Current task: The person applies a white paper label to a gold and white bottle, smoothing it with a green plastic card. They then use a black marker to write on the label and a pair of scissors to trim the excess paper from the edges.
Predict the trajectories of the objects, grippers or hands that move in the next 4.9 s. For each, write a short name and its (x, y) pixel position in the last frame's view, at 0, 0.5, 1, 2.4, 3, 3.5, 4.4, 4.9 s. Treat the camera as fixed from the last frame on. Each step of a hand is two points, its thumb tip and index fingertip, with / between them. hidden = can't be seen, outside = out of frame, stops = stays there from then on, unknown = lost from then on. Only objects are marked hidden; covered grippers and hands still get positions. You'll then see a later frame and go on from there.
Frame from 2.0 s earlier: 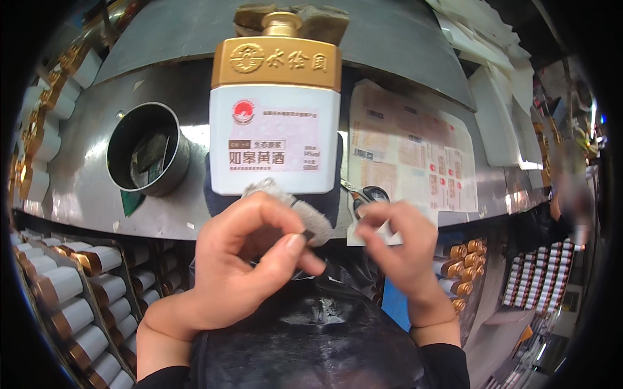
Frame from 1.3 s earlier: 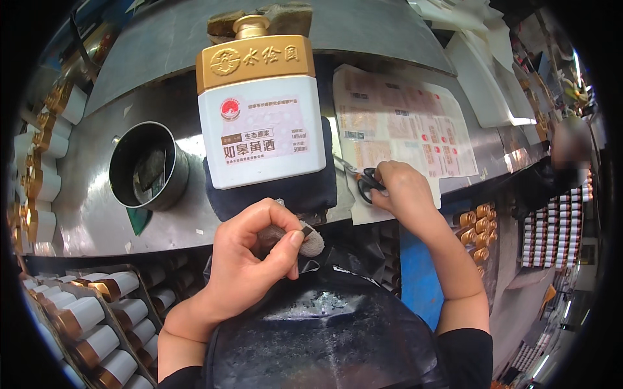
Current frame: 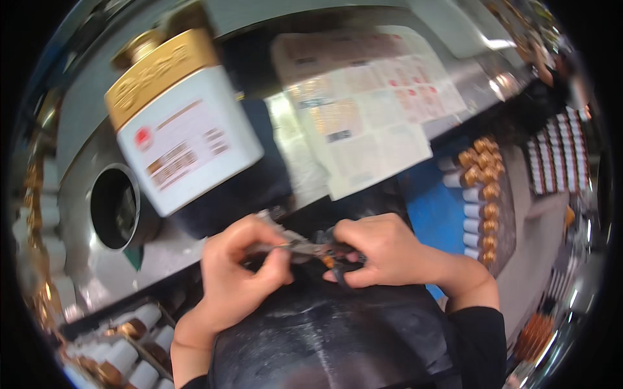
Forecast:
black-handled scissors: (326, 256) (304, 267) (329, 262) (340, 105) stops
gray knitted cloth wad: (277, 233) (249, 231) (273, 240) (266, 208) (215, 224) (210, 221) (178, 231) (185, 229)
black strip tool with coiled green end: (284, 247) (291, 256) (298, 264) (276, 250) (279, 207) (273, 186) (276, 199) (276, 196)
left hand: (283, 248)/(280, 249) (273, 259)/(264, 260) (305, 273)/(303, 266) (273, 235)/(265, 198) (235, 235)/(235, 214) (224, 236)/(241, 204) (205, 247)/(200, 231) (206, 241)/(208, 227)
right hand: (330, 278)/(346, 247) (332, 277)/(342, 255) (329, 277)/(347, 257) (315, 280)/(299, 250) (300, 223)/(274, 211) (296, 219)/(268, 203) stops

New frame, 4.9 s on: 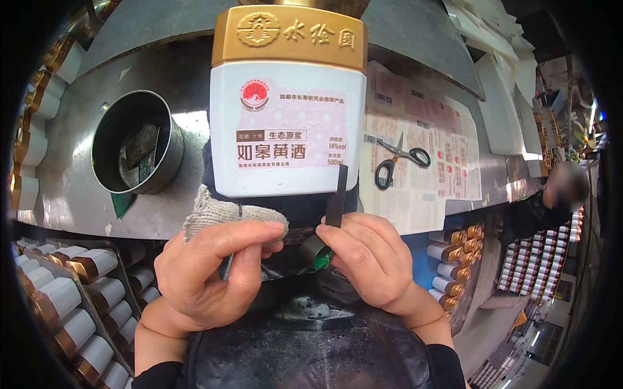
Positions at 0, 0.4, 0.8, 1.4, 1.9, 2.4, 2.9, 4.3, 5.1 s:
black-handled scissors: (398, 154) (398, 154) (398, 154) (398, 154) (398, 154) (400, 256) (348, 292) (339, 298) (363, 298)
gray knitted cloth wad: (234, 216) (109, 221) (273, 233) (282, 235) (331, 250) (328, 262) (311, 299) (308, 311) (317, 313)
black strip tool with coiled green end: (332, 219) (341, 218) (312, 279) (266, 262) (322, 241) (325, 246) (325, 273) hidden (331, 289)
left hand: (250, 238)/(270, 228) (134, 242)/(135, 228) (273, 259)/(300, 234) (277, 254)/(289, 263) (319, 252)/(338, 249) (321, 254)/(336, 254) (315, 276)/(324, 278) (313, 298)/(317, 292) (325, 294)/(328, 300)
right hand: (338, 249)/(329, 226) (335, 248)/(326, 227) (319, 295)/(306, 286) (363, 252)/(358, 242) (423, 165)/(423, 159) (393, 257)/(369, 238) (331, 329)/(349, 296) (322, 313)/(352, 300) (341, 301)/(364, 294)

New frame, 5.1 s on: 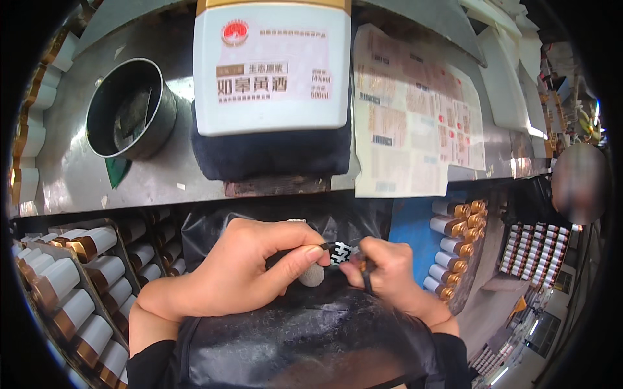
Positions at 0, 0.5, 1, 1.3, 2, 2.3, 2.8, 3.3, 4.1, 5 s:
black-handled scissors: (362, 264) (411, 136) (405, 137) (403, 130) stops
gray knitted cloth wad: (311, 274) (335, 215) (312, 193) (309, 183) (215, 158) (259, 147) (260, 144) (206, 151) (181, 165) (254, 118)
black strip tool with coiled green end: (325, 247) (321, 238) (327, 222) (334, 209) (325, 165) (328, 150) (329, 167) (322, 167) (326, 166) (328, 164)
left hand: (318, 251)/(322, 260) (326, 222)/(343, 201) (331, 208)/(331, 176) (328, 204)/(321, 170) (231, 191)/(268, 165) (257, 180)/(315, 149) (247, 179)/(315, 145) (248, 170)/(286, 136) (220, 189)/(253, 154) (235, 157)/(298, 121)
right hand: (339, 267)/(364, 259) (414, 164)/(427, 138) (425, 151)/(436, 140) (334, 278)/(334, 236) (311, 208)/(316, 175) (312, 210)/(319, 174) (313, 214)/(321, 175) (312, 212)/(320, 174) (309, 214)/(317, 177) (321, 210)/(331, 180)

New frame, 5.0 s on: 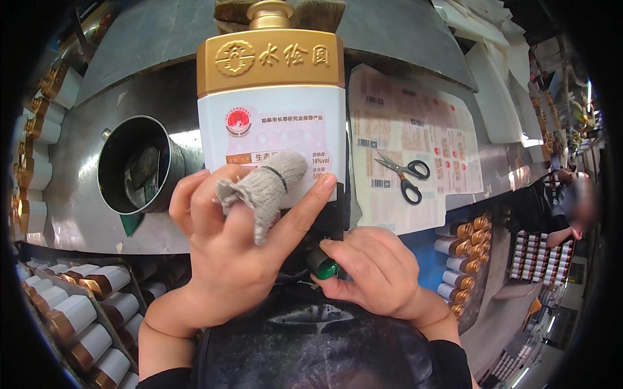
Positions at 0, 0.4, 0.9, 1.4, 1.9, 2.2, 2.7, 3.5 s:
black-handled scissors: (400, 170) (400, 170) (400, 170) (400, 170) (400, 170) (409, 170) (405, 285) (349, 296)
gray knitted cloth wad: (263, 188) (235, 211) (215, 240) (316, 246) (336, 291) (328, 247) (313, 248) (291, 247)
black strip tool with coiled green end: (331, 224) (327, 226) (327, 225) (340, 276) (323, 267) (341, 262) (321, 271) (309, 272)
left hand: (248, 221)/(302, 190) (249, 230)/(293, 211) (248, 255)/(288, 234) (309, 277)/(338, 251) (328, 280)/(328, 281) (339, 272)/(336, 276) (324, 283)/(332, 277) (315, 283)/(318, 277)
right hand: (327, 262)/(334, 239) (319, 261)/(326, 235) (319, 260)/(325, 235) (324, 320)/(319, 294) (413, 200)/(425, 172) (421, 189)/(427, 174) (392, 321)/(378, 287) (336, 337)/(355, 305)

